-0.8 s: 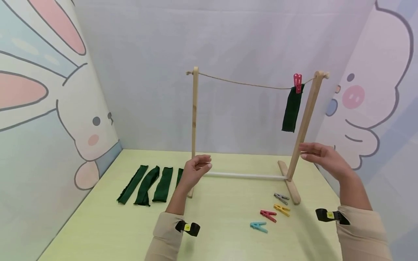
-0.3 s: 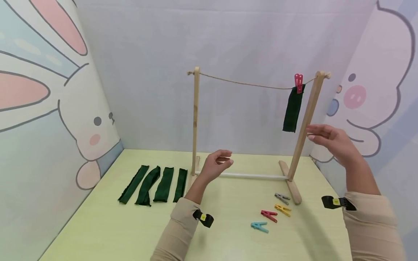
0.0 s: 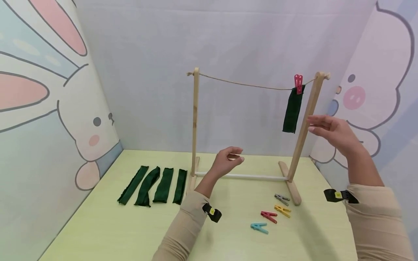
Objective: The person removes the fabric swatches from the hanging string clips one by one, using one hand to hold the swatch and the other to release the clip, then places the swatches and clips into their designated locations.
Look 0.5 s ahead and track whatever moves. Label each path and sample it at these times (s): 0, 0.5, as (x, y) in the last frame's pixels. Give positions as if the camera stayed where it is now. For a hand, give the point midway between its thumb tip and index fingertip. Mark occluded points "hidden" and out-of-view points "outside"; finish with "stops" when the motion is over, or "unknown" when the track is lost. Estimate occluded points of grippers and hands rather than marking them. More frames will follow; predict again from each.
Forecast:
left hand: (244, 156) (262, 147)
right hand: (312, 124) (309, 104)

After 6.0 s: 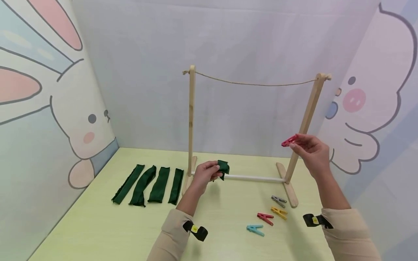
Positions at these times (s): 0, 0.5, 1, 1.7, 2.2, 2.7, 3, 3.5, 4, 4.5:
dark green fabric swatch: (223, 167) (217, 169) (210, 169) (205, 180) (205, 187) (200, 190) (197, 192) (196, 197) stops
red clothespin: (290, 141) (282, 151) (276, 159) (273, 173) (271, 183) (274, 187) (276, 190) (280, 196) (284, 205) (288, 215)
left hand: (219, 166) (213, 168) (206, 168) (202, 181) (203, 188) (196, 196) (193, 203) (190, 211) stops
right hand: (297, 142) (289, 153) (282, 161) (279, 172) (277, 182) (281, 187) (284, 189) (288, 198) (294, 208) (295, 218)

